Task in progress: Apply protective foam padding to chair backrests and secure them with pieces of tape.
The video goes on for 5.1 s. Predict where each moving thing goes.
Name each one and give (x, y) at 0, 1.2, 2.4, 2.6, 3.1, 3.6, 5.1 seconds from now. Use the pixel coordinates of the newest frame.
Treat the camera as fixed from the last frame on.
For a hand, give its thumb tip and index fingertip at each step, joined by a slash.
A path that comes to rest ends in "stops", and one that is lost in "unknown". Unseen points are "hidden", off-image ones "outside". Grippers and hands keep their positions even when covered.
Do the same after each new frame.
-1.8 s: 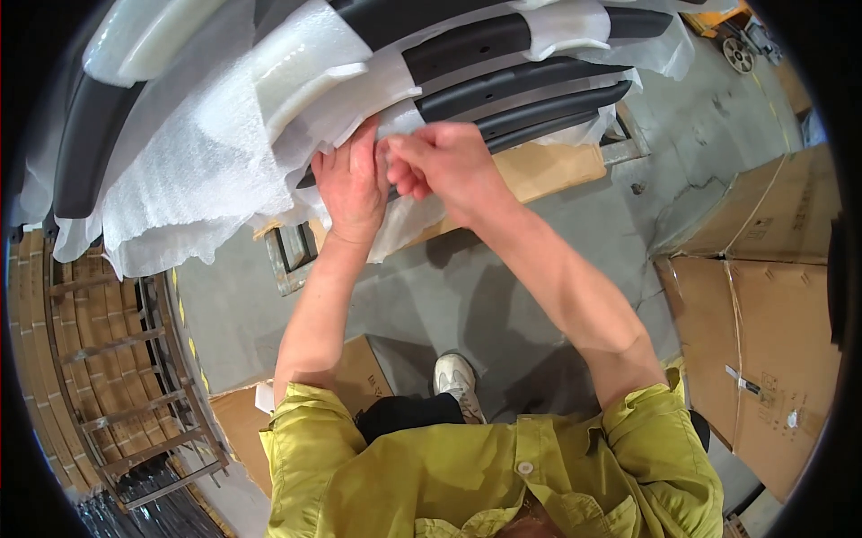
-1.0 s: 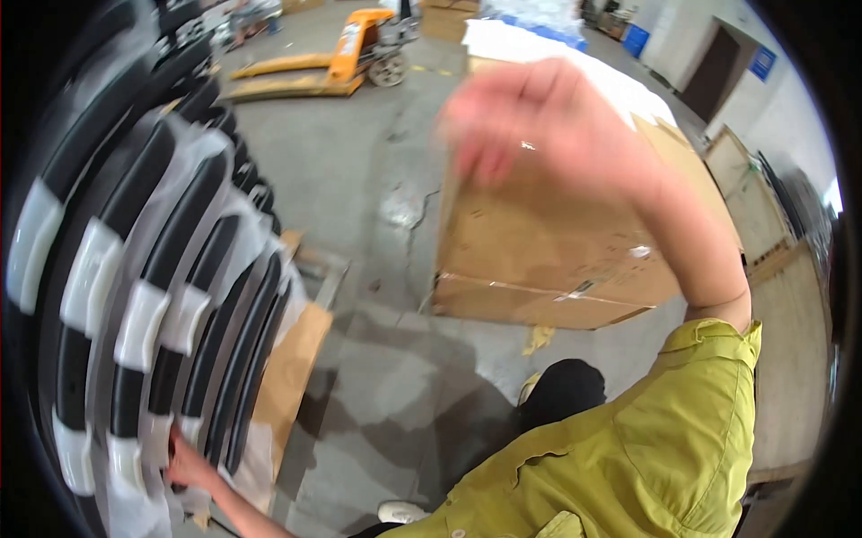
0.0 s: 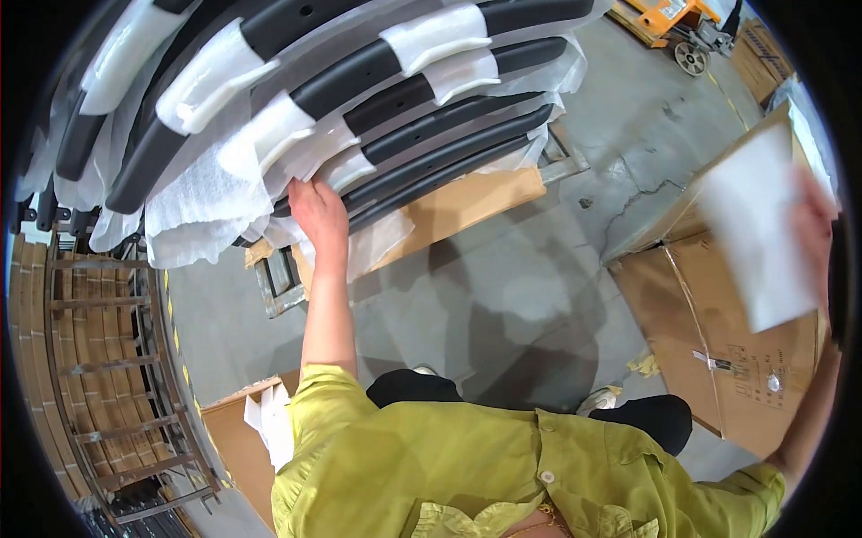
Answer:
white foam pad: hidden (487, 146) (472, 150) (478, 151) (469, 152) (479, 119) (473, 107)
left hand: (336, 178)/(322, 164) (448, 90)/(429, 81) (449, 91)/(426, 87) (458, 93)/(437, 85) (449, 101)/(429, 99) (451, 123)/(456, 109) (446, 104)/(436, 114)

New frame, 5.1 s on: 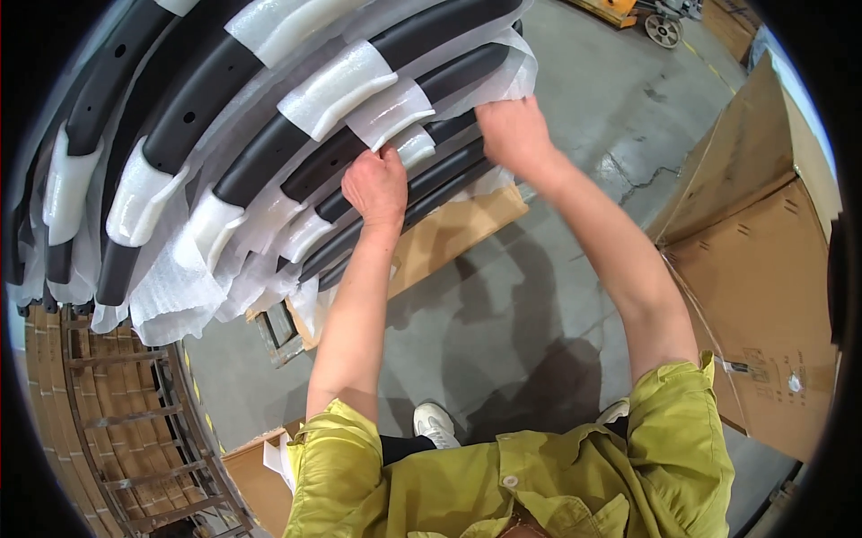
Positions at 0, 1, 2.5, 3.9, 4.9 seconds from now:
white foam pad: (412, 145) (417, 149) (391, 148) (403, 159) (403, 159)
white foam pad: hidden hidden hidden (397, 263) (367, 261)
left hand: (390, 144)/(383, 156) (415, 165)/(404, 126) (399, 168)/(376, 134) (325, 266)/(319, 253) (336, 238)/(330, 226)
right hand: (488, 130)/(480, 120) (552, 222)/(542, 199) unknown

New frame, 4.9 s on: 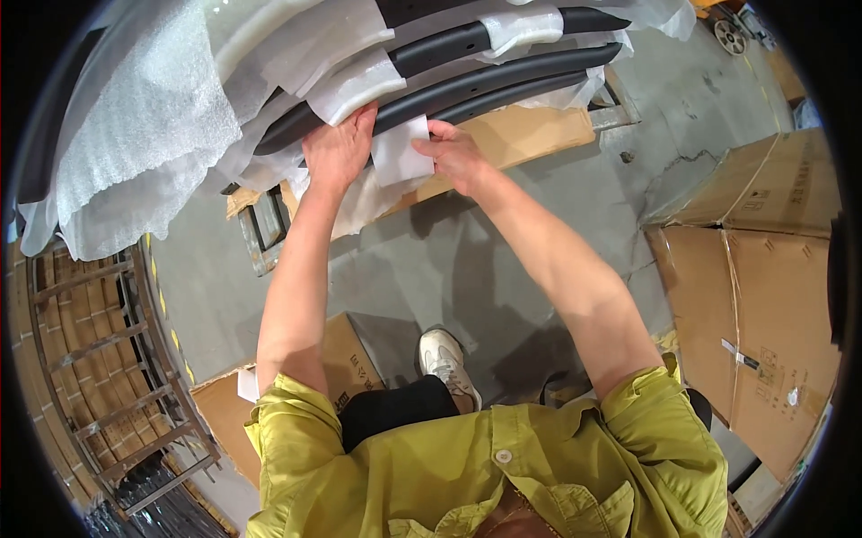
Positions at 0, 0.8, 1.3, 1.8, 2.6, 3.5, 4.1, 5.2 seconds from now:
white foam pad: (401, 151) (408, 155) (402, 151) (402, 121) (400, 133) (401, 131) (400, 138) (402, 120)
left hand: (375, 112)/(366, 99) (385, 94)/(379, 85) (377, 110)/(370, 101) (388, 129)/(383, 122) (394, 99)/(386, 85) (393, 99)/(390, 87) (392, 97)/(384, 85) (395, 124)/(385, 105)
right hand: (414, 142)/(409, 132) (421, 145)/(413, 130) (420, 151)/(416, 147) (411, 128)/(408, 125) (424, 181)/(426, 160) (417, 166)/(421, 159) (428, 190)/(429, 183) (432, 163)/(426, 158)

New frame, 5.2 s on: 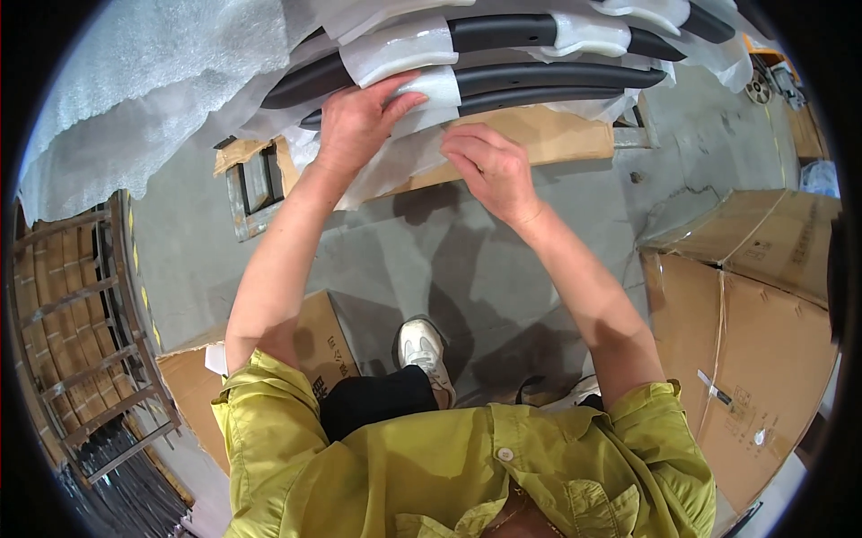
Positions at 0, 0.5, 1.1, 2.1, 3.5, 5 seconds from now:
white foam pad: (427, 98) (412, 96) (418, 90) (406, 92) (433, 91) (433, 91)
left hand: (423, 101)/(414, 79) (411, 106)/(410, 75) (422, 99)/(415, 78) (398, 108)/(369, 70) (801, 433)/(808, 411) (547, 53)/(522, 34)
right hand: (456, 150)/(451, 144) (427, 85)/(427, 81) (447, 71)/(453, 77) (696, 407)/(712, 381) unknown

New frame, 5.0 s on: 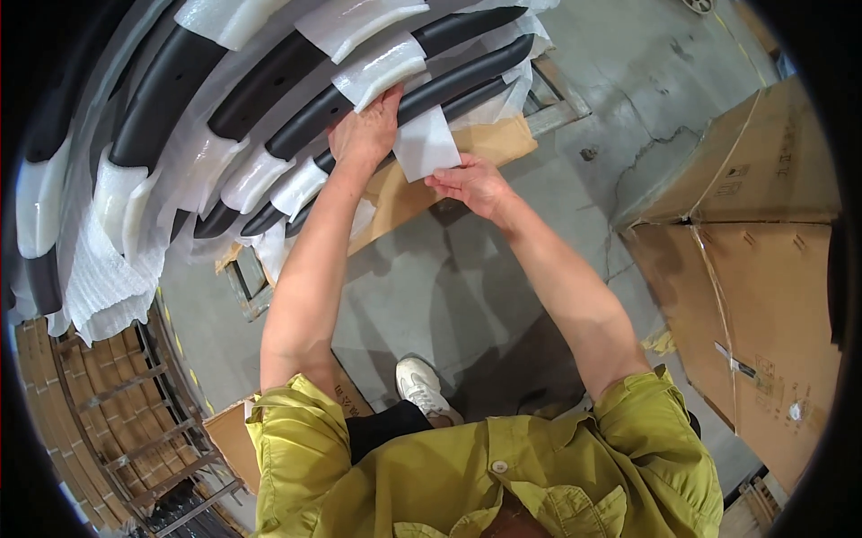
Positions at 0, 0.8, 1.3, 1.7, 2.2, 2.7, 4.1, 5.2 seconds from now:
white foam pad: (424, 144) (418, 111) (414, 96) (420, 95) (402, 106) (435, 91) (411, 109) (411, 109)
left hand: (402, 88)/(385, 78) (411, 129)/(405, 117) (402, 135)/(403, 99) (409, 92)/(398, 92) (373, 106)/(371, 103) (421, 113)/(420, 72) (533, 217)/(549, 190) (354, 177)/(341, 159)
right hand: (438, 170)/(433, 164) (429, 150)/(428, 159) (400, 97)/(406, 117) (436, 113)/(434, 139) unknown

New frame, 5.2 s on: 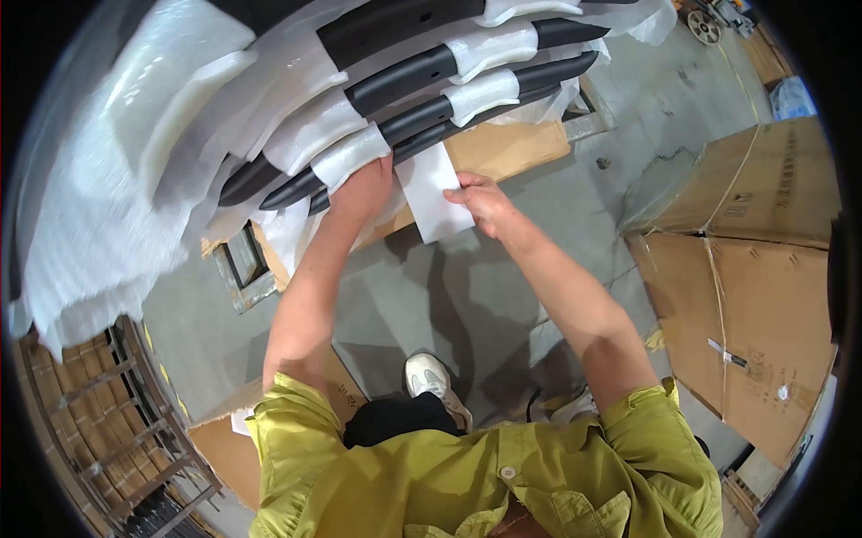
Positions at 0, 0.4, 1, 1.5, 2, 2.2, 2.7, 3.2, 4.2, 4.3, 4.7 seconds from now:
white foam pad: (435, 192) (413, 184) (399, 176) (372, 179) (382, 175) (386, 176) (386, 165) (385, 172) (381, 169) (378, 172) (370, 172)
left hand: (389, 155)/(375, 134) (395, 148)/(378, 128) (383, 157)/(378, 152) (350, 199)/(348, 191) (369, 180)/(356, 176) (374, 180)/(357, 177) (375, 184)/(367, 168) (369, 174)/(362, 165) (366, 170)/(359, 166) (364, 168)/(358, 171) (348, 171)/(345, 179)
right hand: (446, 194)/(438, 186) (420, 176)/(410, 149) (393, 193)/(394, 186) (380, 182)/(383, 178) (384, 195)/(386, 205) (393, 200)/(397, 214) (377, 173)/(381, 197) (387, 192)/(396, 213) (409, 171)/(398, 154) (403, 177)/(383, 153) (394, 167)/(368, 151)

